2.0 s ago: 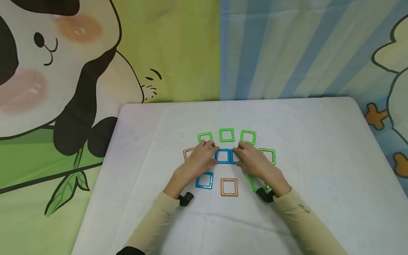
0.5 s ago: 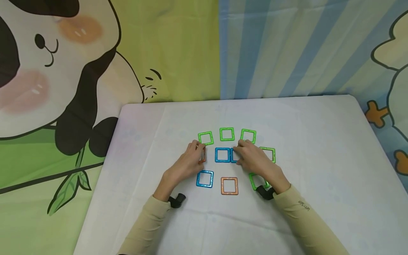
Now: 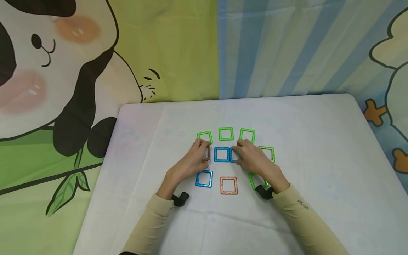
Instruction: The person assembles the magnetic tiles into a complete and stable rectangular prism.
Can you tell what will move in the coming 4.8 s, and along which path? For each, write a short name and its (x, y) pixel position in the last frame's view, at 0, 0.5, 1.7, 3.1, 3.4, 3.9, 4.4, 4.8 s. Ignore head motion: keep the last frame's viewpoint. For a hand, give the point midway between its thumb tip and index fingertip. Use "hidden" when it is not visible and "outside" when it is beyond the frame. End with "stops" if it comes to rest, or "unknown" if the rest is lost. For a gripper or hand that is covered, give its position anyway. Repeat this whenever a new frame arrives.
orange and purple square tile: (205, 153) (210, 152) (214, 153) stops
orange square tile: (229, 186) (229, 186) (229, 186) (229, 186) (229, 185) (228, 178) (226, 172) (225, 167)
left hand: (207, 153) (212, 152) (215, 145) stops
right hand: (232, 156) (232, 155) (233, 155) (225, 179) (225, 179) (224, 172) (222, 168) (222, 164)

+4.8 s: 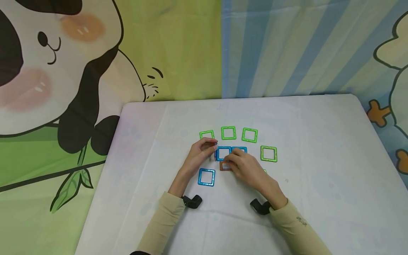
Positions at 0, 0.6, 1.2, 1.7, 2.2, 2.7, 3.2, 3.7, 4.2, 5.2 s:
green square tile: (261, 179) (261, 179) (261, 179) (261, 179) (261, 179) (259, 180) (257, 178) (254, 174) (251, 169) (242, 161)
right hand: (225, 163) (220, 160) (221, 159) (238, 164) (255, 171) (257, 173) (255, 171) (252, 168) (249, 165) (240, 160)

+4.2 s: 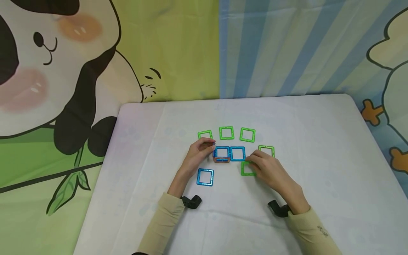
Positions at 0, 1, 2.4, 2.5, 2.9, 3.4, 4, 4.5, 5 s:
green square tile: (249, 169) (240, 161) stops
green and red square tile: (266, 153) (266, 153) (266, 153) (266, 153) (266, 153) (264, 152) (261, 152) (259, 152) (257, 152)
right hand: (247, 164) (239, 159) (245, 157) (249, 156) (260, 153) (262, 152) (259, 153) (256, 153) (254, 152)

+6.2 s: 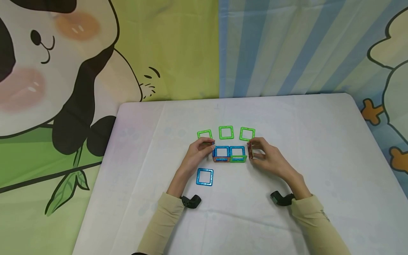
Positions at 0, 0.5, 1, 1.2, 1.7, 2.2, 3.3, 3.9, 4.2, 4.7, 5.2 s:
orange and purple square tile: (214, 152) (214, 152) (213, 151) (214, 151) (213, 151) (213, 152) (219, 143) (224, 145) stops
orange square tile: (222, 159) (222, 159) (222, 159) (222, 159) (222, 159) (222, 159) (219, 155) (217, 153) stops
green square tile: (238, 159) (238, 159) (238, 159) (238, 159) (238, 159) (238, 159) (230, 167) (217, 169) stops
green and red square tile: (251, 152) (248, 151) (247, 151) (247, 151) (246, 151) (247, 152) (242, 168) (226, 177) stops
blue square tile: (237, 152) (237, 152) (237, 152) (237, 152) (237, 152) (237, 152) (236, 162) (225, 169) stops
right hand: (250, 151) (248, 151) (247, 151) (247, 151) (247, 151) (245, 152) (244, 169) (234, 179) (238, 171) (246, 145) (244, 134)

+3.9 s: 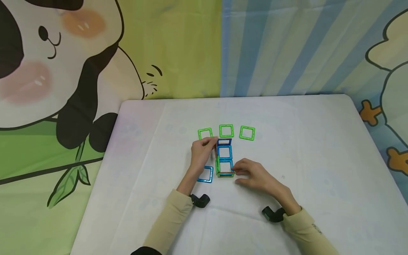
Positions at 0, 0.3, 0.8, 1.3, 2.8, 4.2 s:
green square tile: (247, 132) (247, 132) (247, 132) (246, 132) (246, 140) (236, 147)
right hand: (233, 177) (237, 168) (245, 143) (244, 132) (244, 140) (235, 148)

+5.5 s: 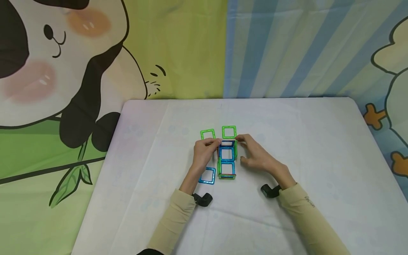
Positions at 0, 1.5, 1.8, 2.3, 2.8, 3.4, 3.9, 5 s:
green square tile: (229, 132) (229, 133) (233, 134) (241, 137) (246, 143) (246, 152) (244, 163) (238, 166)
right hand: (237, 147) (226, 133) (230, 134) (238, 137) (243, 142) (244, 152) (243, 163) (237, 168)

